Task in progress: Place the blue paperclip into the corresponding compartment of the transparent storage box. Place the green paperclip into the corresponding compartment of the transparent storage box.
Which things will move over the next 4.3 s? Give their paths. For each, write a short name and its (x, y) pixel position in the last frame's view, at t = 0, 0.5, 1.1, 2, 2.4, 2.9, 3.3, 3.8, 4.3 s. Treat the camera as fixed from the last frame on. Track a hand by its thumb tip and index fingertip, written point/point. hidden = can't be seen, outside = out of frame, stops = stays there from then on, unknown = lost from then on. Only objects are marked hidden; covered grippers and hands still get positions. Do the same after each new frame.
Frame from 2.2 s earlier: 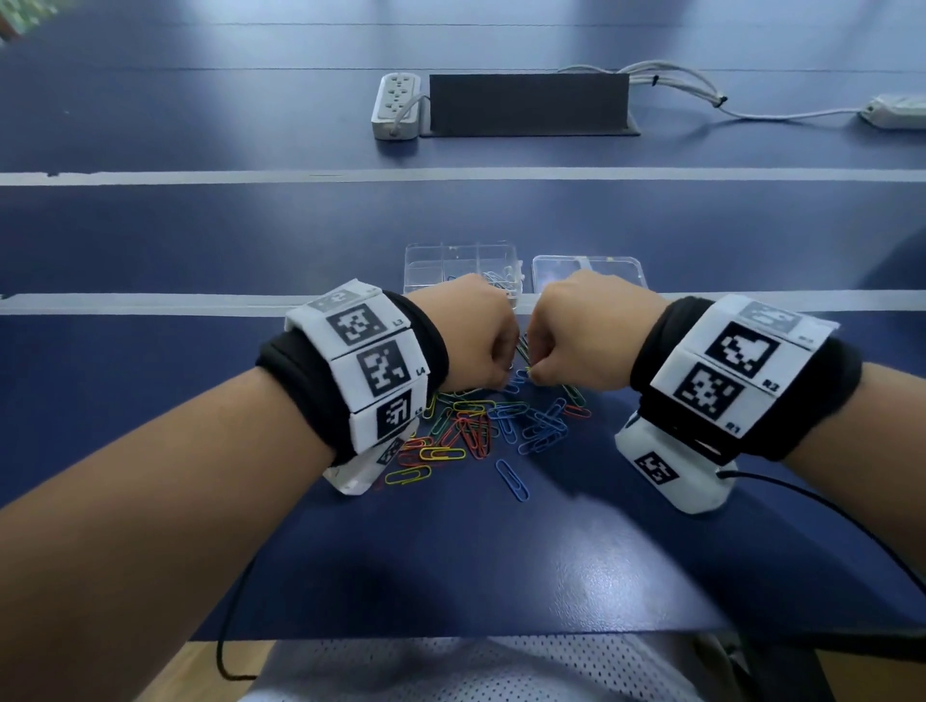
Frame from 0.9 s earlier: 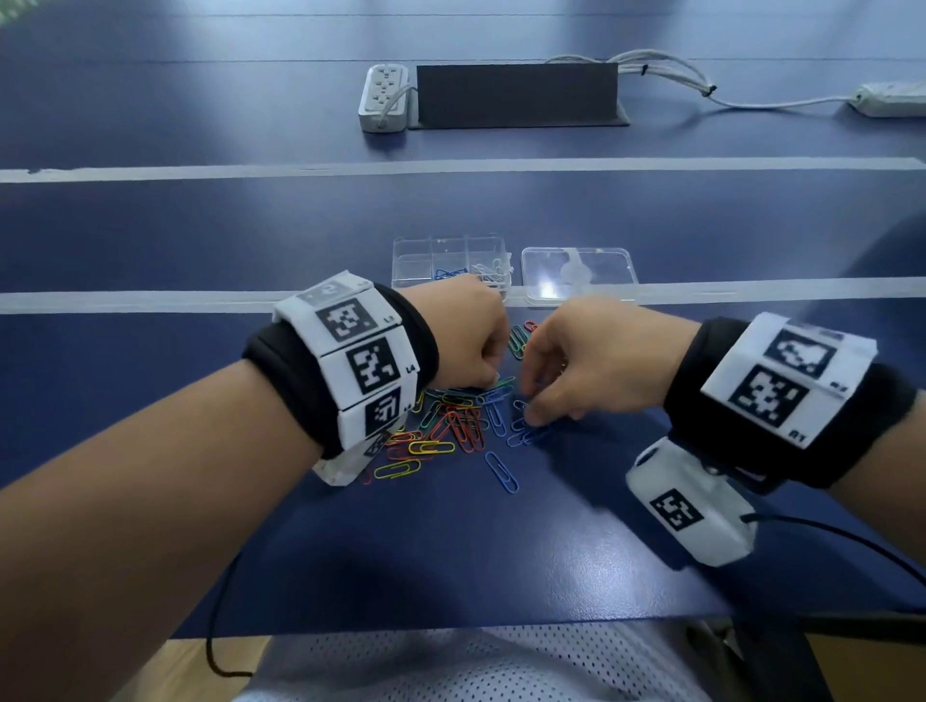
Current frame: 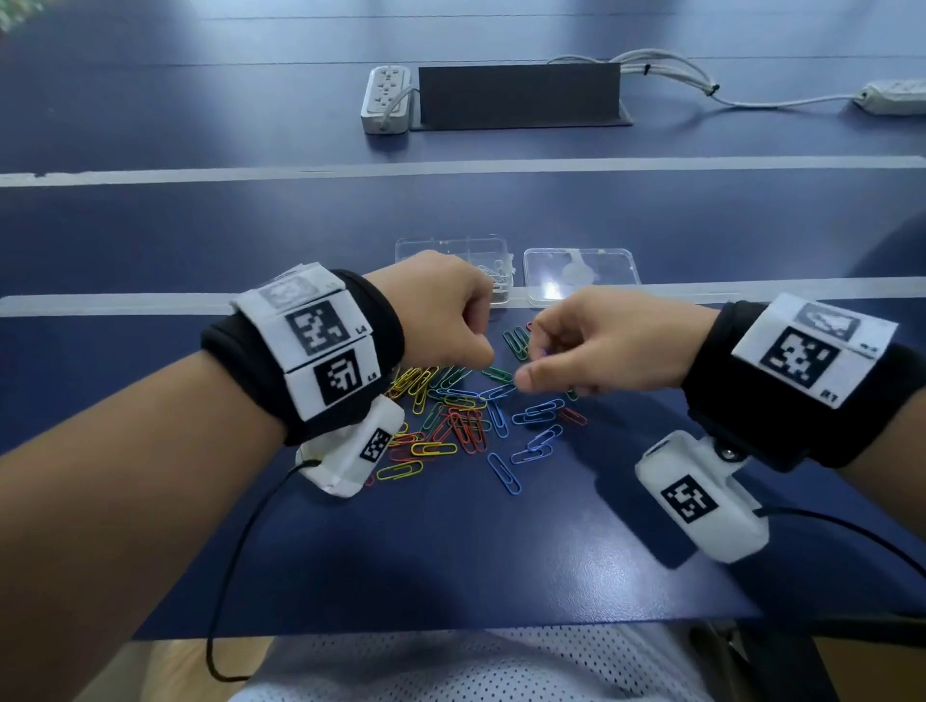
bunch of blue paperclips: hidden (533, 385) (504, 329) (465, 254) (452, 281) (452, 281) hidden hidden hidden
red paperclip: hidden hidden hidden hidden hidden hidden (540, 333) (528, 312) (529, 312)
left hand: (485, 345)/(480, 336) (488, 390)/(477, 379) (445, 279)/(462, 284) (415, 243)/(439, 209) (412, 252)/(434, 212) (421, 255)/(455, 261) (501, 350)/(491, 353) (513, 367)/(504, 373) (493, 343)/(504, 353)
right hand: (511, 378)/(541, 381) (530, 399)/(508, 402) (505, 307)/(478, 306) (450, 250)/(455, 255) (443, 227)/(436, 223) (476, 247)/(453, 270) (561, 333)/(558, 335) (581, 319)/(541, 328) (569, 345)/(573, 327)

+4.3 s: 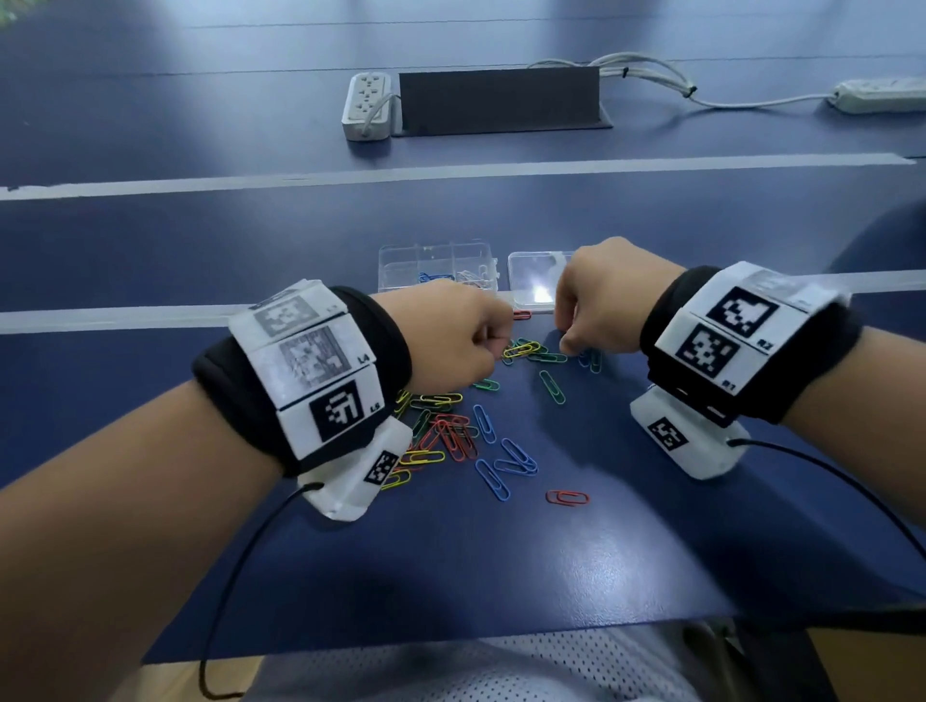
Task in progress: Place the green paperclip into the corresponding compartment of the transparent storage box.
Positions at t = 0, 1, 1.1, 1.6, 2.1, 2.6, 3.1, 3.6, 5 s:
blue paperclip: (492, 481) (492, 481) (492, 481) (492, 481) (501, 480) (493, 455) (402, 263) (401, 296) hidden
bunch of blue paperclips: (584, 358) (588, 339) (588, 337) hidden hidden hidden (524, 414) hidden (428, 287)
left hand: (479, 348)/(490, 358) (490, 400)/(479, 389) (488, 396)/(492, 388) (470, 418)/(483, 411) (510, 496)/(520, 464) (496, 457)/(512, 463) (400, 257)/(420, 261) (400, 267)/(436, 246) (392, 302)/(386, 306)
right hand: (555, 348)/(559, 329) (564, 329)/(545, 337) (567, 325)/(542, 343) (510, 436)/(503, 429) (523, 427)/(537, 439) (513, 450)/(514, 444) (520, 439)/(502, 435) (485, 341)/(467, 350) (434, 270)/(432, 268)

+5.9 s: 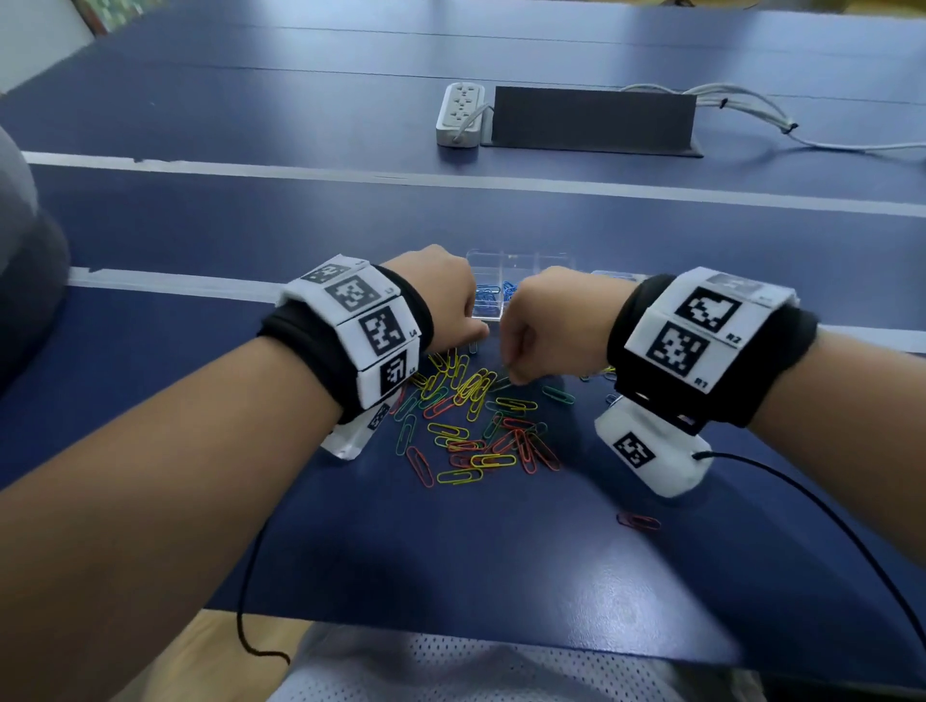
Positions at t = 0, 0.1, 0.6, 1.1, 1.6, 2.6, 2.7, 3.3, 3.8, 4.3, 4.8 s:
bunch of green paperclips: hidden hidden hidden hidden hidden (638, 377) (637, 364) (588, 313) (555, 279) stops
left hand: (493, 323)/(464, 329) (498, 325)/(463, 322) (493, 339)/(503, 337) (532, 372)/(519, 367) (532, 363)/(531, 362) (576, 349)/(569, 357) (571, 349)/(563, 354) (548, 240)/(550, 246) (556, 248)/(567, 221) (553, 231)/(580, 208) (551, 262)/(577, 263)
right hand: (507, 372)/(502, 372) (522, 359)/(513, 364) (528, 363)/(511, 368) (562, 371)/(543, 381) (588, 375)/(554, 384) (640, 388)/(604, 394) (638, 378)/(606, 385) (579, 249)/(572, 229) (564, 229)/(559, 228) (608, 228)/(576, 212) (667, 377)/(665, 355)

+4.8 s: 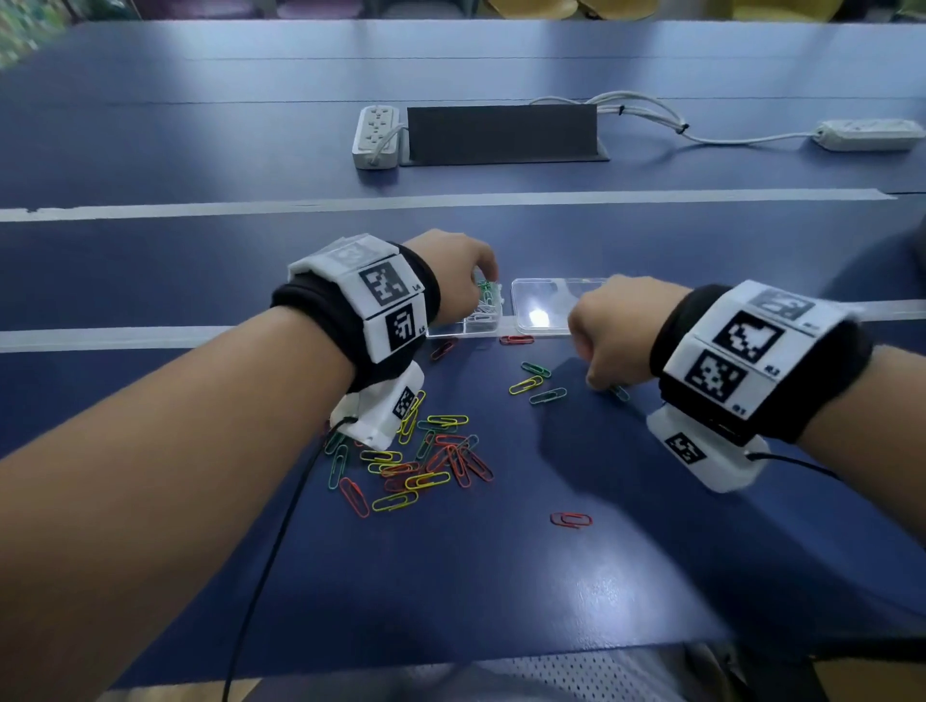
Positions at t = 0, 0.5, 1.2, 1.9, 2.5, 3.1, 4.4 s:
bunch of green paperclips: hidden hidden hidden hidden (336, 400) (318, 437) hidden
left hand: (470, 276)/(497, 273) (534, 350)/(543, 349) (544, 361)/(510, 363) (407, 348)/(381, 357) (362, 413)/(354, 407) (331, 413)/(334, 416) (361, 453)/(329, 444)
right hand: (590, 374)/(585, 353) (562, 357)/(554, 373) (579, 382)/(527, 390) (417, 366)/(452, 385) (461, 417)/(477, 414) (479, 395)/(478, 404) (426, 431)/(433, 421)

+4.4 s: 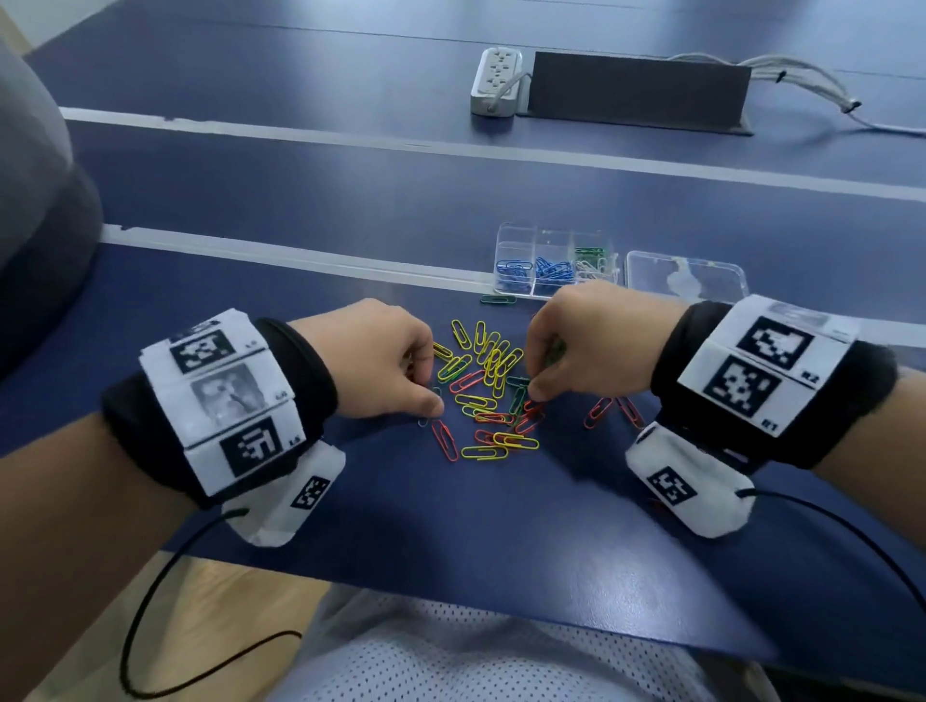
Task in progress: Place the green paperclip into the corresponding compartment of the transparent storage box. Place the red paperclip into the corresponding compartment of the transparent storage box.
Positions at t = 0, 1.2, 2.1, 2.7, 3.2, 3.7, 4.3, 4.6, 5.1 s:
bunch of green paperclips: (556, 352) hidden (626, 220) (592, 250) stops
bunch of green paperclips: hidden (490, 278) (589, 254) (589, 254) hidden hidden hidden hidden hidden
green paperclip: hidden (456, 364) (456, 364) (456, 364) (456, 364) (456, 364) (456, 364) (459, 355) (465, 340)
left hand: (453, 399)/(423, 384) (490, 293)/(519, 290) (599, 205)/(619, 203) (526, 217)/(545, 179) (480, 304)/(478, 300) (468, 391)/(444, 364) (454, 324)/(452, 322) (469, 371)/(455, 334) (459, 351)/(443, 346)
right hand: (519, 390)/(525, 382) (533, 314)/(579, 325) (601, 220)/(601, 228) (591, 204)/(583, 214) (553, 235)/(520, 243) (498, 307)/(499, 293) (515, 341)/(502, 342) (484, 385)/(533, 383) (522, 379)/(534, 374)

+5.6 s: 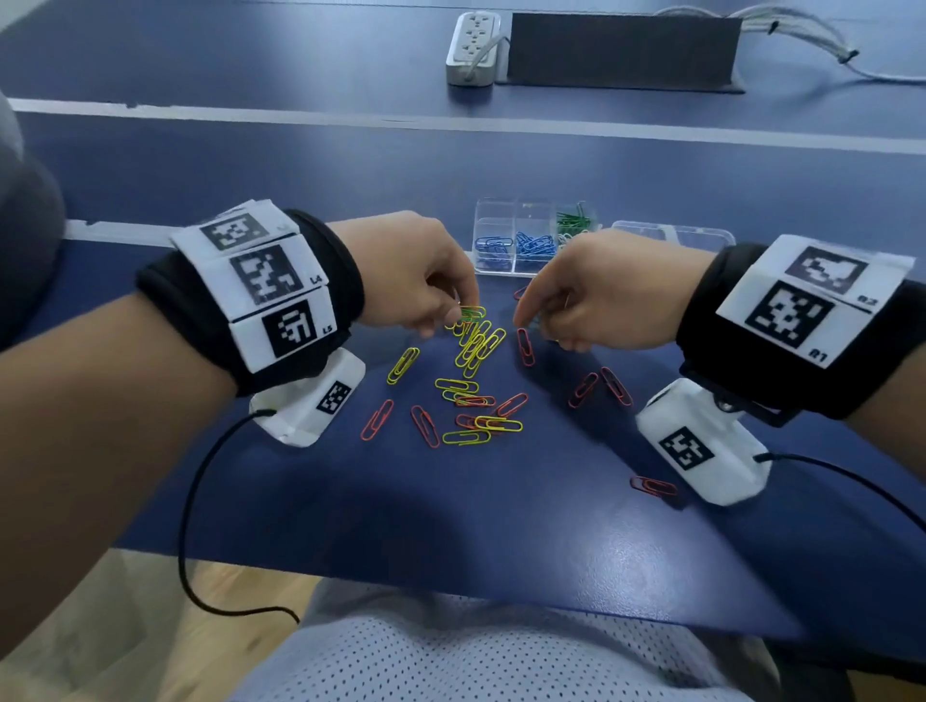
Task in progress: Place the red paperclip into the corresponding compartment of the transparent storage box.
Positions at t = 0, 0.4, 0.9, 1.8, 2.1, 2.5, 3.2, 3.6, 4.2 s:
green paperclip: (469, 313) (501, 300) (528, 271) (570, 211) (583, 193) (576, 218) hidden hidden hidden
yellow paperclip: (472, 311) (504, 299) (537, 271) (588, 311) stops
red paperclip: (611, 288) (611, 288) (611, 288) (611, 288) (611, 288) (611, 288) (602, 290) (607, 312) hidden
red paperclip: (529, 289) (529, 289) (529, 289) (529, 289) (529, 289) (529, 289) (529, 289) (534, 287) (533, 340)
left hand: (455, 307)/(477, 317) (471, 289)/(508, 284) (512, 271)/(536, 267) (541, 251)/(548, 255) (573, 184)/(574, 195) (567, 195)/(577, 176) (513, 283)/(509, 283) (542, 291)/(524, 281) (547, 311)/(536, 303)
right hand: (553, 310)/(508, 330) (526, 310)/(519, 330) (556, 287)/(554, 300) (631, 223)/(587, 222) (589, 194)/(581, 177) (611, 180)/(576, 167) (618, 289)/(594, 294) (611, 316)/(628, 323) (595, 374)/(604, 368)

